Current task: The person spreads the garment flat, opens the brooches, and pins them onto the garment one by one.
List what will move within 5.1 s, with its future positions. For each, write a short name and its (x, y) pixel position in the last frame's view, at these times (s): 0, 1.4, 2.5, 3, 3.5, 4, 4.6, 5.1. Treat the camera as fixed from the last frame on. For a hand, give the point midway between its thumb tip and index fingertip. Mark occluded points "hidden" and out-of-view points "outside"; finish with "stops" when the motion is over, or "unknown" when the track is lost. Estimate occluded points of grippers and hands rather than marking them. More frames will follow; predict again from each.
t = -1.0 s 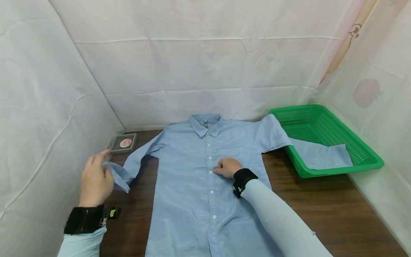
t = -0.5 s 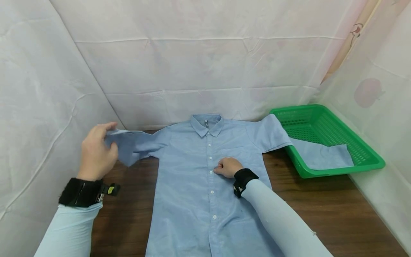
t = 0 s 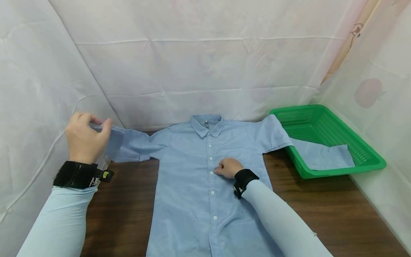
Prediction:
left hand: (99, 123) (111, 156) (148, 221) (146, 167) (157, 163) (159, 165) (157, 162) (128, 152)
right hand: (218, 174) (218, 174) (218, 174) (218, 174) (218, 174) (218, 174) (218, 176) (208, 185)

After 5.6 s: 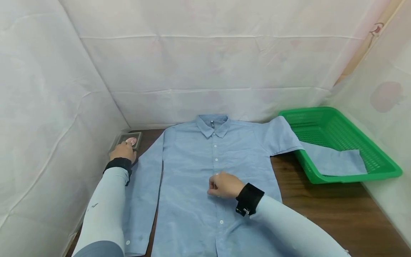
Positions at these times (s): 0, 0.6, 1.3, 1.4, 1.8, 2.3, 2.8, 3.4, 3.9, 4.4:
gray framed clear display case: (128, 141) (129, 141) (128, 145) (128, 145) (128, 146) (131, 143) (147, 137) (183, 141) (218, 149) (224, 155)
round pink brooch: (131, 141) (131, 141) (131, 144) (131, 144) (131, 145) (133, 143) (150, 137) (184, 142) (219, 149) (226, 155)
left hand: (128, 150) (131, 152) (132, 150) (133, 151) (134, 152) (135, 147) (150, 146) (184, 154) (217, 165) (226, 174)
right hand: (209, 194) (210, 195) (210, 195) (210, 195) (211, 194) (210, 193) (214, 187) (222, 173) (230, 156) (229, 160)

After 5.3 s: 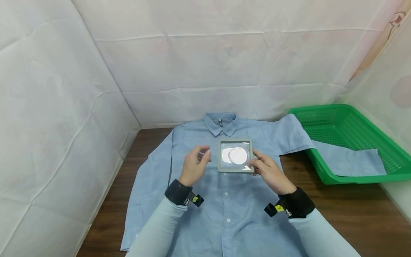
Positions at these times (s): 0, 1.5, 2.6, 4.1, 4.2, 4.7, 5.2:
gray framed clear display case: (235, 156) (235, 160) (237, 164) (230, 166) (230, 166) (231, 166) (225, 164)
round pink brooch: (238, 156) (236, 157) (239, 162) (231, 162) (231, 162) (232, 163) (227, 160)
left hand: (209, 151) (220, 157) (224, 159) (218, 160) (219, 160) (220, 162) (216, 161)
right hand: (248, 153) (235, 163) (237, 160) (233, 182) (233, 183) (234, 185) (238, 178)

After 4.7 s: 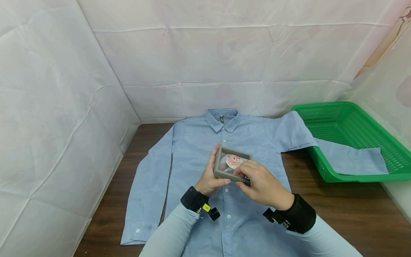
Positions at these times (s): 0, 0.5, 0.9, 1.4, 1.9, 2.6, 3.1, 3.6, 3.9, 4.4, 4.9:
gray framed clear display case: (233, 164) (227, 162) (228, 162) (227, 163) (230, 165) (236, 167) (239, 166) (242, 167) (243, 165) (235, 157) (224, 153)
round pink brooch: (234, 161) (228, 158) (229, 159) (229, 159) (232, 161) (238, 165) (239, 166) (240, 171) (241, 170) (233, 162) (225, 158)
left hand: (222, 160) (217, 158) (217, 160) (217, 160) (219, 161) (227, 169) (225, 171) (227, 175) (227, 175) (220, 169) (214, 167)
right hand: (235, 183) (240, 176) (245, 176) (244, 174) (248, 166) (255, 160) (260, 158) (268, 152) (268, 145) (264, 148) (235, 160)

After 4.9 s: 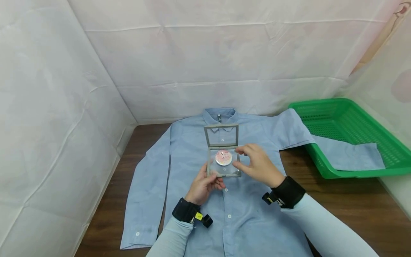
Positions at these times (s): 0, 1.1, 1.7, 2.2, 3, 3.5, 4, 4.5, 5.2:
round pink brooch: (223, 158) (219, 158) (220, 160) (231, 155) (241, 158) (242, 163) stops
right hand: (234, 159) (219, 160) (221, 160) (233, 156) (244, 159) (243, 164) (244, 165) (243, 152) (235, 134)

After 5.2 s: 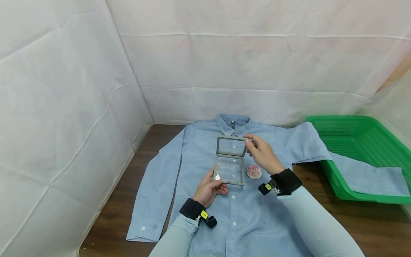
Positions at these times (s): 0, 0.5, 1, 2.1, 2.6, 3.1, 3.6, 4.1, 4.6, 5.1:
gray framed clear display case: (230, 161) (230, 165) (229, 168) (227, 167) (228, 167) (229, 164) (228, 165) (220, 160) (182, 143) (152, 134)
left hand: (220, 172) (218, 172) (218, 172) (217, 171) (217, 172) (219, 168) (213, 173) (203, 167) (166, 150) (134, 140)
right hand: (247, 141) (243, 149) (241, 163) (238, 181) (238, 183) (240, 182) (238, 186) (238, 178) (245, 178) (244, 182)

